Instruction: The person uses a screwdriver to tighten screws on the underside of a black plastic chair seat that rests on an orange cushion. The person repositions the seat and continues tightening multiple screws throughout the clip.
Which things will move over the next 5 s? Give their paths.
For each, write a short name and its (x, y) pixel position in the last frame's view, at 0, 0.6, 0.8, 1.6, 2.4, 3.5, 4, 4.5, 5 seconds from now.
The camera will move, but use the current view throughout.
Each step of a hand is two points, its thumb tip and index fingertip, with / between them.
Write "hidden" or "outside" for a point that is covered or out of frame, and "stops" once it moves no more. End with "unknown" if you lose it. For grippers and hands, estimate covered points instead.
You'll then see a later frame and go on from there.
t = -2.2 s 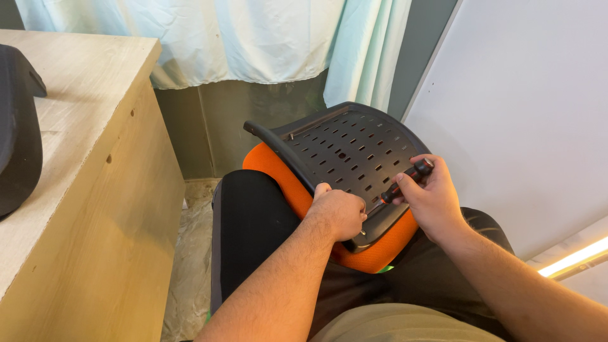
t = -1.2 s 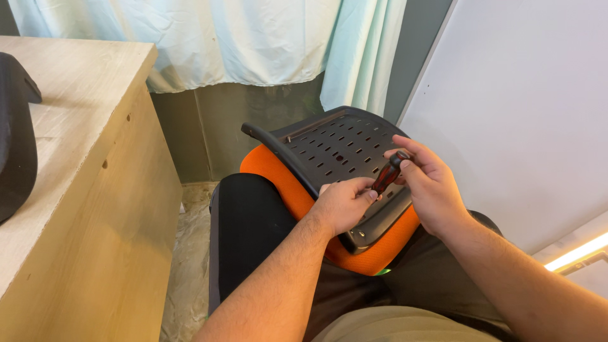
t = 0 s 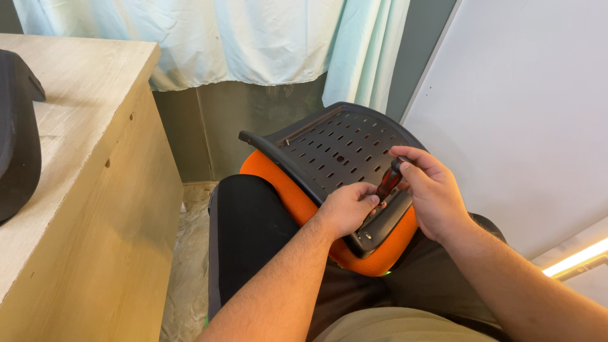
left hand: (379, 197)/(385, 194) (377, 200)/(379, 195) (373, 197)/(379, 194) (379, 200)/(383, 195) (381, 206)/(379, 196) stops

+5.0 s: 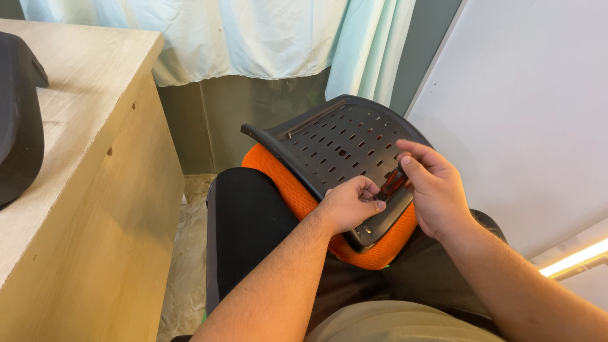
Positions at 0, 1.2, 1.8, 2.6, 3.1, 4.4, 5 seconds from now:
red and black screwdriver: (390, 184) (388, 182) (391, 184) (383, 184) (385, 180) (392, 170) (385, 168)
black plastic chair seat with orange cushion: (342, 162) (342, 164) (342, 164) (342, 165) (344, 167) (329, 160) (323, 156)
left hand: (383, 205)/(376, 195) (381, 198)/(382, 195) (380, 203)/(381, 193) (374, 211)/(381, 200) (345, 184)/(337, 172) (339, 205)/(330, 165) (340, 191)/(326, 185)
right hand: (407, 156)/(398, 145) (410, 156)/(396, 149) (408, 159)/(397, 150) (407, 166)/(393, 150) (389, 177)/(391, 142) (389, 180)/(388, 159) (388, 175)/(386, 157)

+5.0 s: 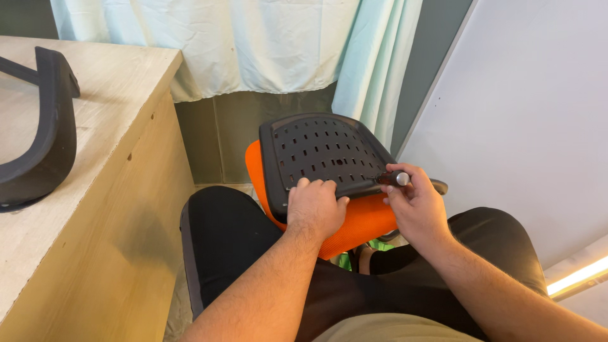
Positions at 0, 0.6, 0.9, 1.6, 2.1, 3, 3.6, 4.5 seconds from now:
red and black screwdriver: (388, 179) (384, 192) (380, 192) (385, 197) (388, 192) (381, 193) (379, 189) (374, 193)
black plastic chair seat with orange cushion: (329, 166) (325, 176) (329, 174) (335, 174) (339, 174) (336, 176) (339, 174) (341, 174)
left hand: (345, 200)/(331, 195) (333, 229)/(338, 226) (330, 230)/(328, 228) (341, 233)/(352, 226) (364, 246)/(359, 232) (379, 205)/(375, 198) (375, 205)/(372, 198) (375, 208)/(369, 202)
right hand: (390, 186)/(389, 169) (389, 193)/(391, 175) (384, 194)/(385, 177) (392, 193)/(396, 177) (392, 190)/(401, 168) (392, 179)/(387, 165) (391, 175)/(379, 150) (385, 180)/(381, 161)

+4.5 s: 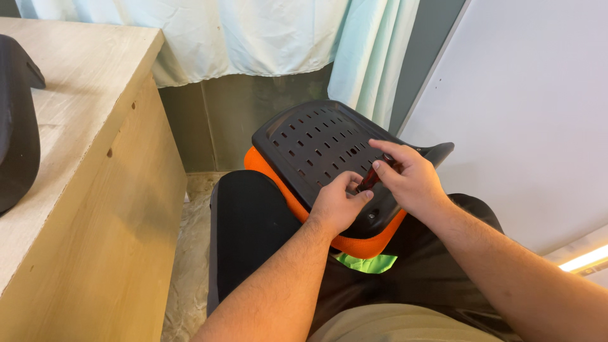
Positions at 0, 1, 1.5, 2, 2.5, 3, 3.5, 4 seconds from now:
red and black screwdriver: (369, 181) (371, 174) (372, 177) (367, 174) (365, 178) (368, 179) (371, 178) (387, 173)
left hand: (369, 196)/(363, 189) (366, 190)/(364, 184) (367, 195)/(363, 187) (363, 192)/(359, 181) (361, 215)/(355, 198) (343, 216)/(344, 212) (353, 219)/(354, 209) (332, 222)/(336, 213)
right hand: (380, 167)/(375, 147) (388, 158)/(380, 138) (380, 163)/(375, 142) (377, 158)/(369, 134) (371, 165)/(369, 142) (373, 173)/(375, 142) (378, 169)/(375, 143) (398, 156)/(405, 131)

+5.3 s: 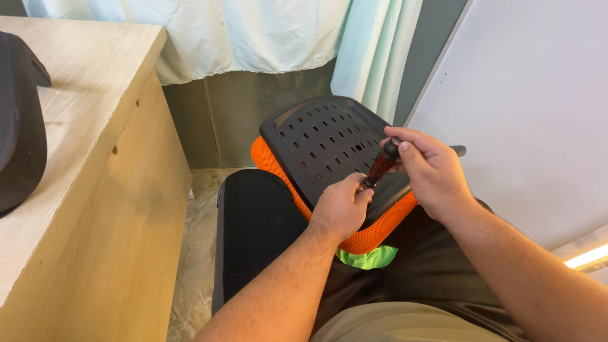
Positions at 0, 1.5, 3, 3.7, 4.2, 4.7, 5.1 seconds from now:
red and black screwdriver: (378, 168) (384, 164) (388, 165) stops
left hand: (372, 190)/(370, 183) (378, 183)/(380, 171) (369, 204)/(367, 204) (366, 205)/(364, 211) (369, 206)/(361, 211) (370, 203)/(363, 208) (370, 204)/(363, 206)
right hand: (404, 143)/(388, 132) (402, 143)/(390, 126) (397, 154)/(397, 123) (395, 156)/(404, 125) (402, 151)/(404, 124) (401, 151)/(404, 123) (403, 153)/(405, 128)

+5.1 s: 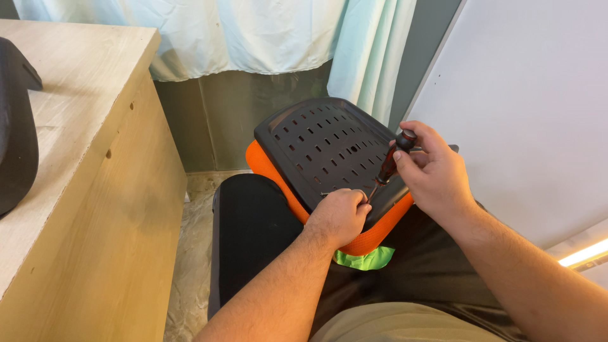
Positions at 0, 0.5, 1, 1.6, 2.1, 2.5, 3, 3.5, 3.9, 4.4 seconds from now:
left hand: (368, 205)/(362, 207) (367, 208)/(360, 209) (350, 207)/(361, 208) (346, 211)/(358, 209) (377, 240)/(362, 197) (359, 238)/(356, 209) (363, 240)/(357, 216) (369, 240)/(356, 212) stops
right hand: (401, 154)/(403, 129) (399, 150)/(392, 126) (399, 141)/(387, 126) (410, 139)/(392, 126) (393, 148)/(388, 124) (391, 157)/(378, 130) (395, 152)/(385, 120) (400, 142)/(381, 126) (401, 142)/(382, 125) (396, 140)/(384, 128)

